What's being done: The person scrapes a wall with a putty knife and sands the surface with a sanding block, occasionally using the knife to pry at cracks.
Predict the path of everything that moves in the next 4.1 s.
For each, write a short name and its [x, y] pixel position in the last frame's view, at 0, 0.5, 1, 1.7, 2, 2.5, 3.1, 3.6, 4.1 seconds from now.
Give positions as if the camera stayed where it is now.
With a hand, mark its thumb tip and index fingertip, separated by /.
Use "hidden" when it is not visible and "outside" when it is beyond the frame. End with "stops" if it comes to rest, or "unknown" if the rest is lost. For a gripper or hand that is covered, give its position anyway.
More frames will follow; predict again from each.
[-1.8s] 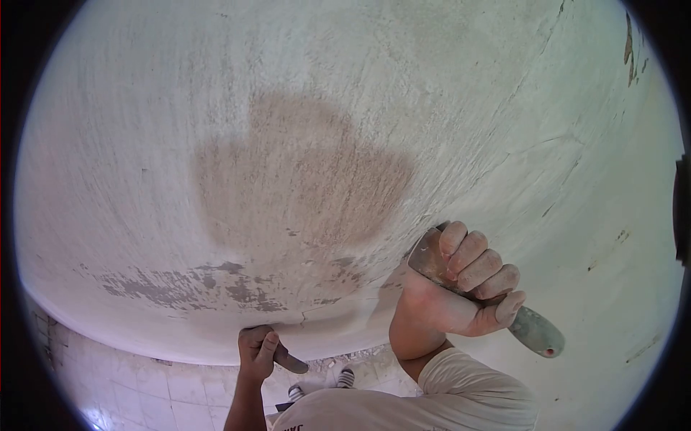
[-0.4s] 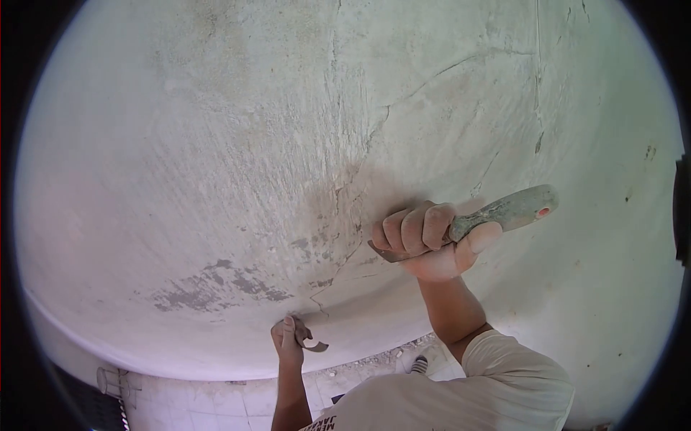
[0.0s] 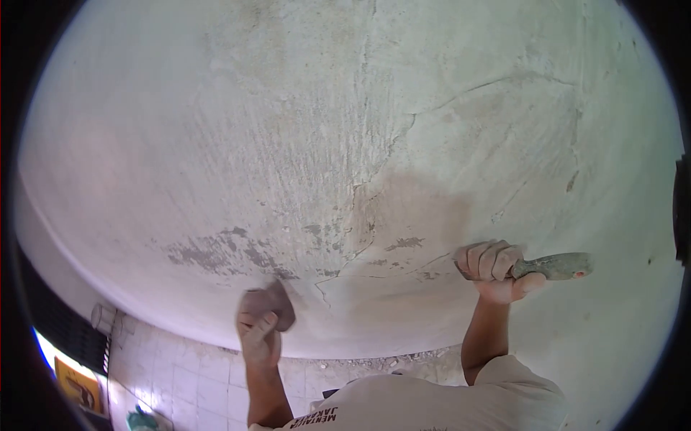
putty knife with green handle: [520, 268] [529, 255] [522, 268] [512, 285] [515, 276] [477, 241] [442, 263] [446, 258] [443, 244]
folded brown sandpaper: [275, 305] [363, 180] [334, 324] [349, 376] [334, 375] [330, 348] [296, 336] [294, 325] [295, 324]
left hand: [272, 315]/[266, 300] [366, 217]/[352, 166] [349, 338]/[337, 322] [351, 378]/[353, 373] [335, 376]/[338, 370] [321, 346]/[328, 348] [286, 329]/[288, 335] [287, 319]/[293, 322] [286, 319]/[292, 324]
right hand: [550, 287]/[505, 276] [556, 262]/[515, 273] [551, 269]/[505, 281] [526, 303]/[502, 243] [543, 297]/[540, 210] [552, 259]/[528, 250] [491, 336]/[459, 283] [500, 303]/[457, 274] [502, 286]/[463, 266]

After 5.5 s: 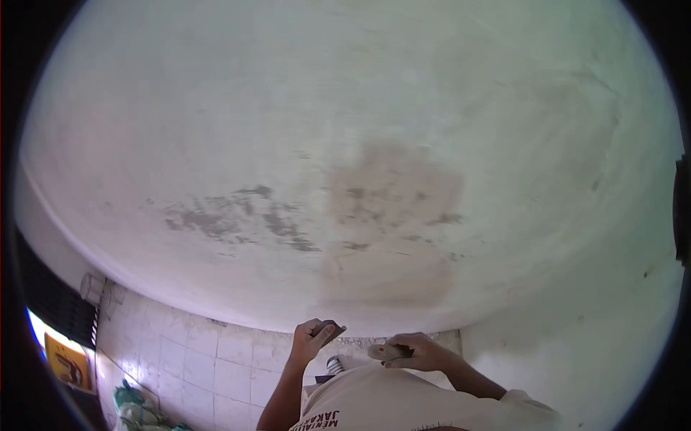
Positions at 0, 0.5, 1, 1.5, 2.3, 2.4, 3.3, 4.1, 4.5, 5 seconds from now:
putty knife with green handle: [389, 352] [508, 347] [544, 347] [537, 344] [550, 288] [550, 286] [558, 273] [551, 286] [550, 300] [571, 313]
folded brown sandpaper: [329, 330] [437, 352] [481, 361] [486, 316] [496, 287] [496, 287] [490, 286] [502, 289] [535, 313] [528, 357]
left hand: [332, 327]/[330, 331] [441, 347]/[432, 353] [485, 355]/[477, 360] [491, 304]/[474, 314] [505, 286]/[485, 292] [505, 286]/[485, 292] [499, 283]/[480, 294] [508, 282]/[490, 294] [535, 293]/[532, 306] [525, 341]/[523, 350]
right hand: [390, 363]/[388, 347] [505, 351]/[510, 342] [554, 356]/[551, 356] [542, 355]/[535, 340] [551, 280]/[546, 280] [551, 276]/[546, 275] [561, 263]/[553, 265] [550, 279]/[544, 279] [559, 324]/[550, 301] [583, 316]/[576, 303]

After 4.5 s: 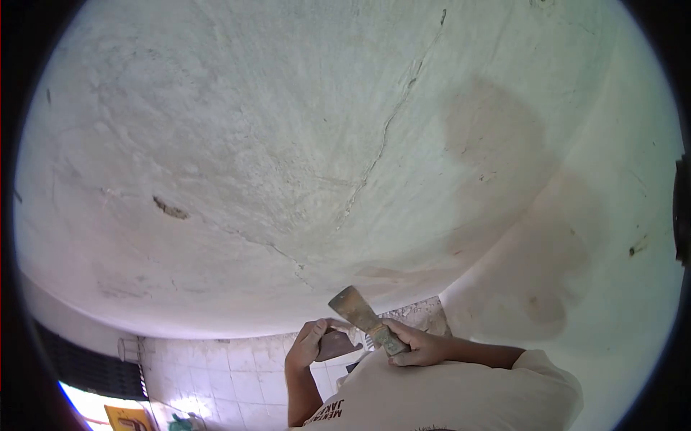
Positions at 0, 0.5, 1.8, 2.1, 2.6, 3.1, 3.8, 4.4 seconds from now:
putty knife with green handle: [371, 325] [394, 357] [426, 300] [410, 307] [400, 308] [415, 304] [414, 308] [379, 343]
folded brown sandpaper: [336, 344] [362, 387] [363, 388] [355, 379] [341, 376] [347, 379] [349, 386] [407, 369]
left hand: [327, 318]/[344, 330] [345, 370]/[362, 376] [349, 373]/[361, 366] [342, 363]/[353, 356] [327, 361]/[339, 355] [333, 363]/[343, 358] [335, 373]/[345, 367] [405, 350]/[387, 331]
right hand: [389, 360]/[373, 325] [438, 357]/[414, 337] [419, 316]/[415, 289] [404, 328]/[401, 298] [390, 325]/[396, 298] [408, 321]/[408, 295] [406, 324]/[402, 295] [392, 351]/[380, 339]

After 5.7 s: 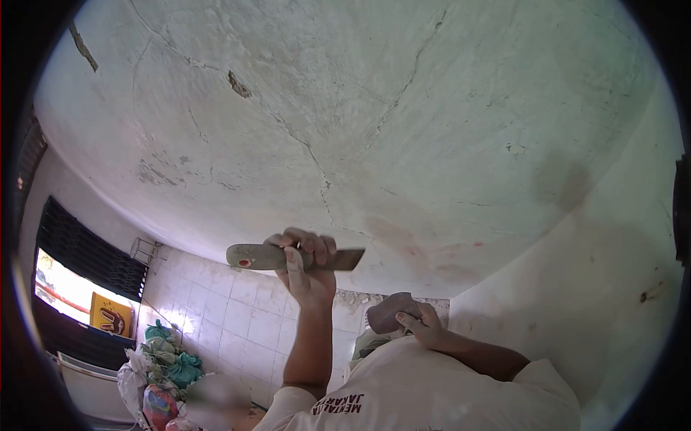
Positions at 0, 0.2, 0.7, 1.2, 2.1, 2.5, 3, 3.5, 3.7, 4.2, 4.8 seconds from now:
putty knife with green handle: [294, 258] [300, 235] [342, 238] [333, 219] [332, 221] [334, 221] [324, 229] [308, 221] [312, 225] [311, 222] [321, 227]
folded brown sandpaper: [391, 312] [400, 315] [425, 310] [425, 301] [420, 269] [415, 270] [418, 275] [419, 284] [420, 290] [429, 296] [434, 302]
left hand: [286, 248]/[289, 242] [304, 225]/[310, 235] [354, 256]/[357, 236] [341, 230]/[343, 226] [345, 233]/[346, 226] [356, 227]/[354, 227] [341, 237]/[343, 232] [327, 220]/[329, 223] [327, 220]/[330, 224] [321, 217]/[328, 225] [334, 224]/[338, 227]
right hand: [398, 317]/[395, 316] [407, 316]/[403, 313] [429, 308]/[428, 313] [434, 298]/[430, 305] [431, 266]/[423, 271] [429, 267]/[419, 271] [430, 270]/[422, 277] [430, 274]/[424, 282] [429, 283]/[426, 290] [440, 287]/[435, 293] [444, 292]/[440, 300]

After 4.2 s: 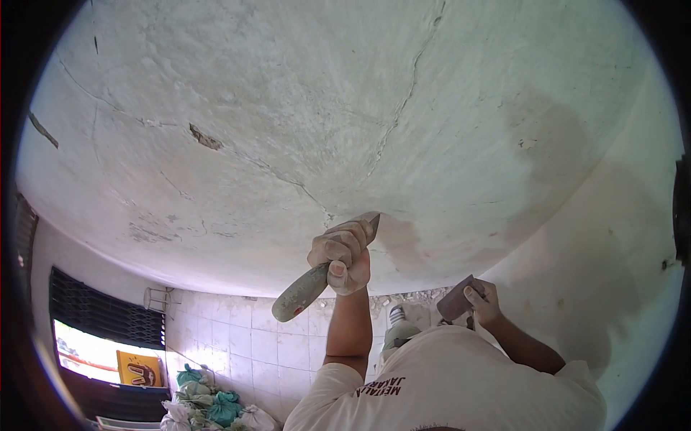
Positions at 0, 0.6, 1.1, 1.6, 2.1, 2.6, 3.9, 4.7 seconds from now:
putty knife with green handle: [326, 269] [339, 274] [353, 273] [361, 256] [356, 280] [439, 292] [438, 326] [398, 324]
folded brown sandpaper: [457, 300] [462, 304] [468, 304] [470, 295] [475, 293] [464, 300] [362, 284] [349, 328]
left hand: [336, 265]/[344, 266] [353, 272]/[355, 267] [392, 282]/[370, 260] [391, 265]/[376, 253] [388, 274]/[381, 268] [452, 304]/[452, 307] [356, 299]/[361, 293] [352, 313]/[352, 335]
right hand: [465, 289]/[462, 295] [470, 293]/[468, 300] [477, 293]/[475, 301] [480, 282]/[477, 291] [484, 279]/[481, 289] [462, 296]/[460, 301] [470, 322]/[461, 315] [400, 316]/[401, 315]

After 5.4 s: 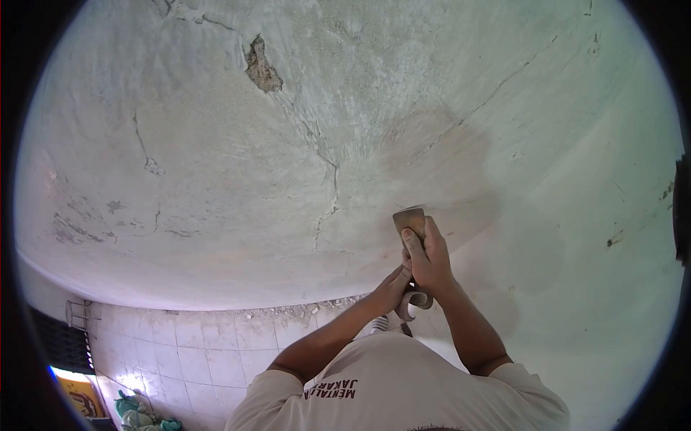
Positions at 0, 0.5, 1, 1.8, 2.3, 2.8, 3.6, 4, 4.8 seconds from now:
putty knife with green handle: [415, 253] [412, 255] [406, 253] [406, 252] [410, 253] [391, 242] [403, 271] [353, 287] [346, 305]
folded brown sandpaper: [409, 306] [411, 308] [404, 307] [402, 304] [410, 304] [398, 297] [393, 312] [370, 326] [325, 347]
left hand: [408, 262]/[423, 265] [409, 263]/[420, 266] [402, 262]/[414, 263] [399, 262]/[408, 266] [405, 266]/[411, 268] [389, 254]/[401, 257] [398, 275]/[404, 288] [358, 293]/[375, 295] [310, 320]/[345, 333]
right hand: [407, 233]/[412, 236] [408, 231]/[414, 233] [408, 231]/[412, 235] [409, 231]/[413, 231] [414, 231]/[421, 231] [390, 220]/[397, 213] [403, 267]/[399, 257] [385, 299]/[380, 289] [354, 321]/[346, 295]

